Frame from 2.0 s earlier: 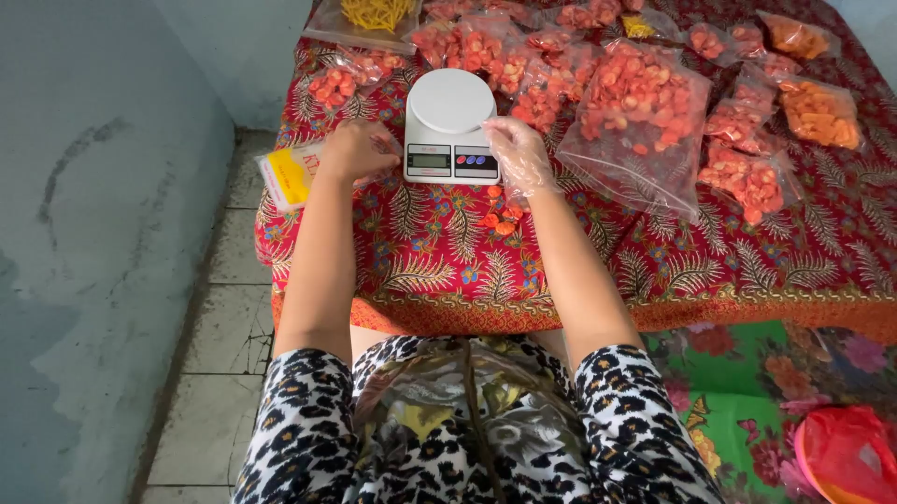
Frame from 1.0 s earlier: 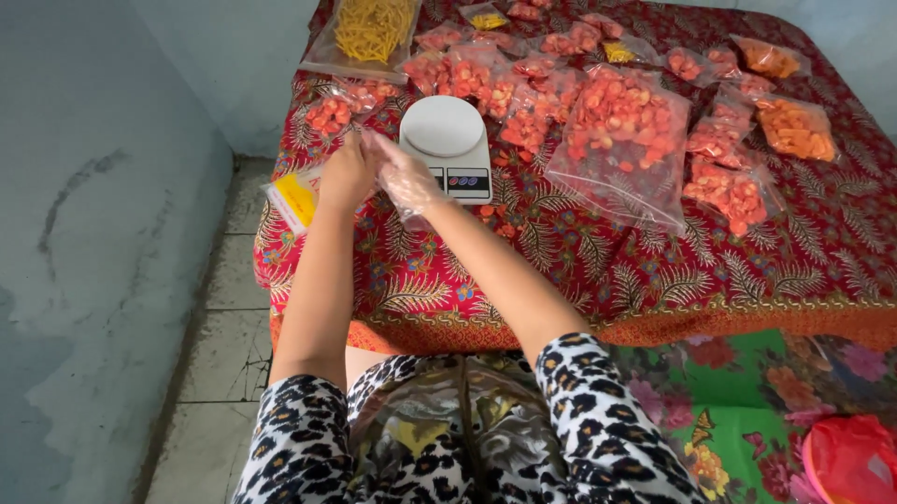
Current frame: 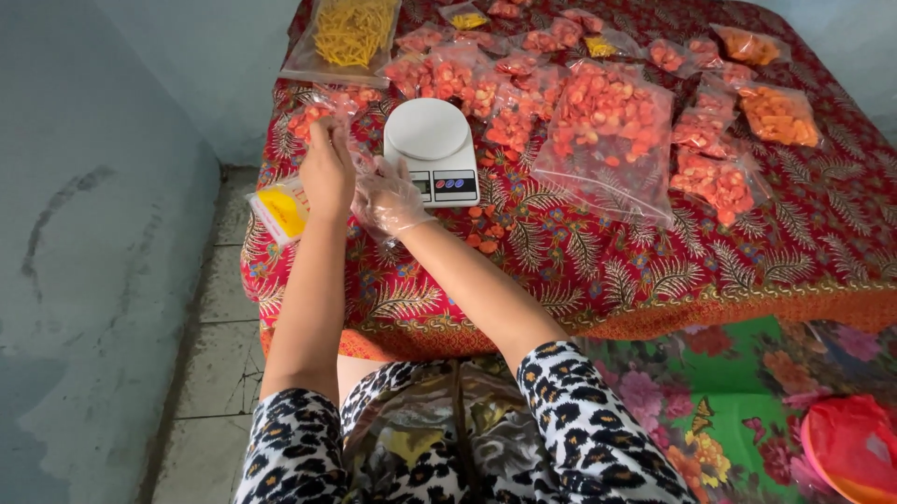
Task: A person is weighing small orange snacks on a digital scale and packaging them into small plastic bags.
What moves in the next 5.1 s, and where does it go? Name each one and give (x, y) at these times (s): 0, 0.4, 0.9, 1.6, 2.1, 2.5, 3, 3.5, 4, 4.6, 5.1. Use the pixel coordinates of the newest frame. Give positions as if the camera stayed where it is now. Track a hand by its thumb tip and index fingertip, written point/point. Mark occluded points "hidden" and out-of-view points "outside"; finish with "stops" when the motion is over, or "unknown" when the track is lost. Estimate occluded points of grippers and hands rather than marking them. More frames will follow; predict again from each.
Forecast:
small clear zip bag: (336, 129) (375, 109) (367, 80) (472, 105) (489, 130) (486, 126) (477, 133) (464, 127) (460, 134) (453, 148) (451, 152)
pack of zip bags with yellow label: (297, 204) (304, 198) (317, 202) stops
left hand: (339, 131)/(334, 125) (372, 135)/(372, 122) (394, 129)/(388, 127) (473, 162)/(463, 143) (463, 135)/(463, 133) (451, 141)/(445, 124) (446, 146)/(446, 136) (448, 141)/(450, 141) (453, 146)/(450, 148) (445, 152)/(445, 150) (441, 146)/(436, 147)
right hand: (354, 196)/(359, 193) (358, 200)/(349, 174) (416, 147)/(411, 140) (489, 129)/(489, 130) (456, 149)/(459, 138) (460, 148)/(460, 137) (456, 145)/(462, 137) (456, 148)/(457, 137) (464, 144)/(462, 139) (449, 163)/(448, 140) (464, 154)/(451, 151)

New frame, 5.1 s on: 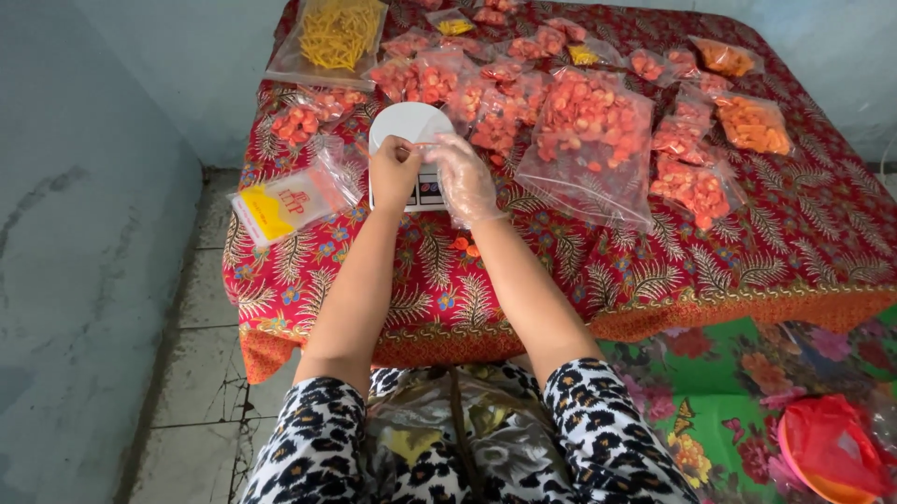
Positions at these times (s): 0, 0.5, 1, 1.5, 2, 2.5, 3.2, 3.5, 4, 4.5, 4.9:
small clear zip bag: (426, 157) (445, 158) (456, 157) (449, 133) (423, 149) (421, 143) (423, 142) (422, 153) stops
left hand: (417, 151)/(412, 152) (438, 160)/(432, 162) (447, 164)/(441, 167) (441, 154)/(419, 128) (391, 138)/(376, 127) (376, 135)/(364, 125) (423, 168)/(401, 107) (432, 172)/(441, 122) (431, 166)/(426, 136) stops
right hand: (439, 158)/(426, 156) (442, 159)/(443, 155) (458, 154)/(457, 144) (452, 138)/(459, 97) (436, 159)/(445, 126) (457, 147)/(456, 126) (432, 154)/(447, 133) (428, 169)/(436, 147) (437, 155)/(442, 146) (538, 198)/(539, 195) (556, 184)/(591, 164)

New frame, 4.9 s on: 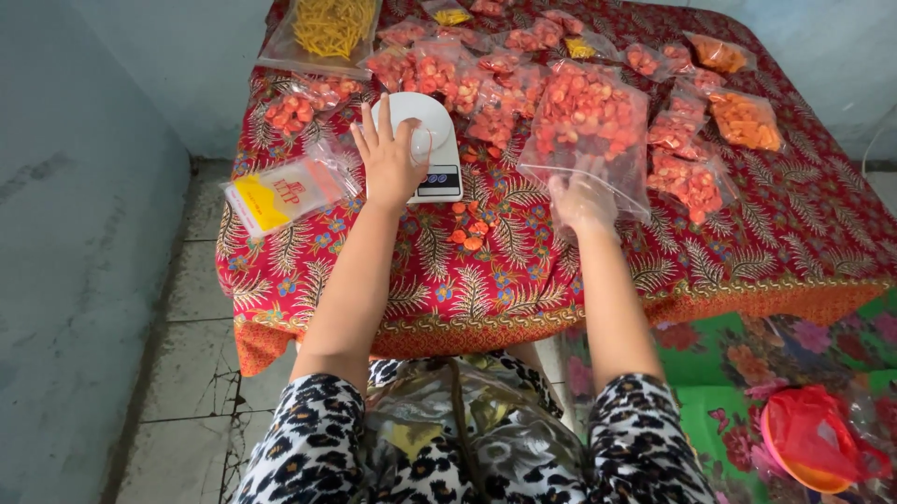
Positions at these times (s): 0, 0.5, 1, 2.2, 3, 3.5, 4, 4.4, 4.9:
small clear zip bag: (415, 143) (415, 142) (416, 142) (420, 148) (422, 148) (424, 149) (424, 149) (428, 149) (436, 151)
handful of orange snacks: hidden hidden hidden hidden hidden hidden hidden (570, 153) (552, 181)
left hand: (422, 160)/(415, 125) (422, 162)/(413, 124) (422, 164)/(413, 125) (426, 170)/(417, 131) (428, 173)/(420, 134) (429, 174)/(422, 135) (431, 174)/(423, 134) (438, 175)/(425, 134) (449, 174)/(431, 131)
right hand: (549, 177)/(585, 157) (564, 148)/(573, 124) (558, 147)/(580, 128) (550, 139)/(560, 148) (561, 136)/(562, 135) (546, 161)/(560, 148) (554, 159)/(553, 152) (556, 170)/(554, 169) (536, 184)/(538, 177)

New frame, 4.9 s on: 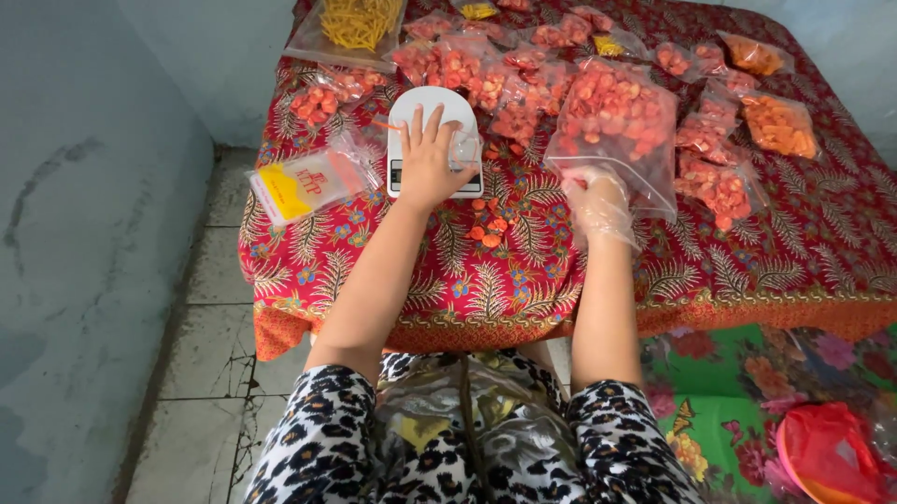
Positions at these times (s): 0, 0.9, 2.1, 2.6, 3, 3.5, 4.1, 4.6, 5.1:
handful of orange snacks: (579, 182) (477, 141) (459, 158) (458, 155) (458, 155) (460, 154) (470, 170) (467, 167) hidden
handful of orange snacks: hidden hidden hidden hidden (599, 146) (580, 183) (489, 145) (479, 139) (484, 132)
left hand: (473, 172)/(457, 127) (478, 175)/(463, 137) (480, 171)/(462, 135) (478, 171)/(460, 132) (477, 174)/(460, 133) (487, 170)/(465, 131) (498, 175)/(472, 135) (493, 170)/(465, 130) (493, 165)/(461, 124)
right hand: (562, 185)/(563, 177) (462, 147)/(468, 122) (562, 163)/(573, 142) (560, 150)/(566, 146) (587, 145)/(588, 133) (577, 173)/(577, 167) (489, 144)/(483, 135) (485, 145)/(486, 134) (476, 145)/(481, 165)

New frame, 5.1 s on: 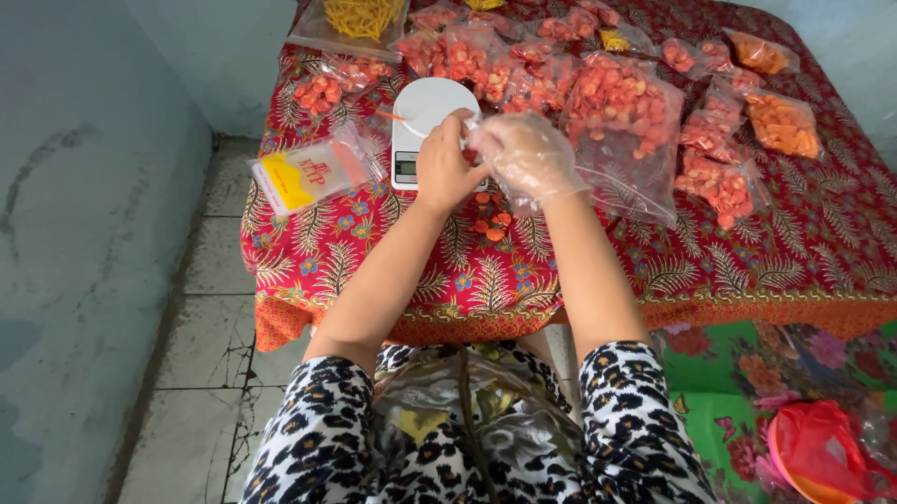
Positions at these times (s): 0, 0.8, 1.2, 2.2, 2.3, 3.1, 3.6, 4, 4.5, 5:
small clear zip bag: (474, 143) (503, 101) (505, 114) (477, 78) (477, 77) (497, 110) (480, 110) (477, 110) (482, 107) (471, 114)
handful of orange snacks: (492, 123) (498, 113) (503, 122) (466, 114) (463, 114) (480, 126) (471, 124) (472, 128) (481, 123) (478, 133)
left hand: (500, 158)/(469, 115) (478, 147)/(482, 117) (480, 146)/(485, 126) (467, 128)/(484, 119) (463, 131)/(481, 115) (475, 136)/(475, 122) (471, 134)/(466, 122) (462, 134)/(464, 123) (469, 139)/(471, 139) (471, 130)/(463, 115)
right hand: (484, 136)/(488, 157) (512, 99)/(521, 97) (513, 118)/(505, 99) (507, 87)/(527, 49) (489, 103)/(492, 73) (484, 118)/(493, 113) (467, 148)/(480, 126) (478, 139)/(483, 127) (477, 134)/(488, 127) (494, 123)/(497, 115)

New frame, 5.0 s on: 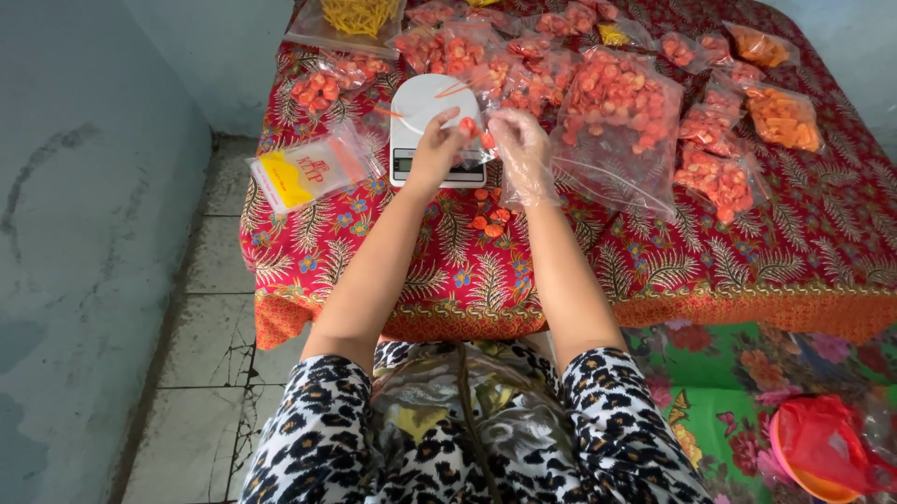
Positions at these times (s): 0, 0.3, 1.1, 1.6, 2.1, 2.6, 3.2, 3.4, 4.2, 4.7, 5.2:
small clear zip bag: (467, 112) (447, 111) (457, 132) (434, 142) (425, 139) (430, 141) (432, 142) (432, 140) (442, 139) (467, 144) (470, 146)
handful of orange snacks: (474, 132) (455, 129) (460, 147) hidden hidden hidden hidden hidden hidden hidden hidden
handful of orange snacks: hidden hidden hidden hidden hidden hidden hidden hidden (582, 150) (572, 163) (499, 141)
left hand: (467, 129)/(459, 113) (428, 109)/(436, 103) (439, 110)/(437, 92) (459, 122)/(435, 104) (447, 111)/(424, 98) (454, 112)/(430, 99) (457, 115)/(432, 100) (458, 117)/(432, 100) (472, 132)/(440, 103) (499, 158)/(468, 108) (498, 167)/(476, 114)
right hand: (490, 121)/(492, 113) (488, 134)/(490, 123) (483, 128)/(486, 119) (479, 182)/(478, 163) (570, 182)/(582, 159) (570, 133)/(584, 127) (572, 145)/(574, 145) (572, 145)/(575, 147) (574, 152)/(570, 154) (550, 156)/(554, 155) (491, 108)/(492, 143)

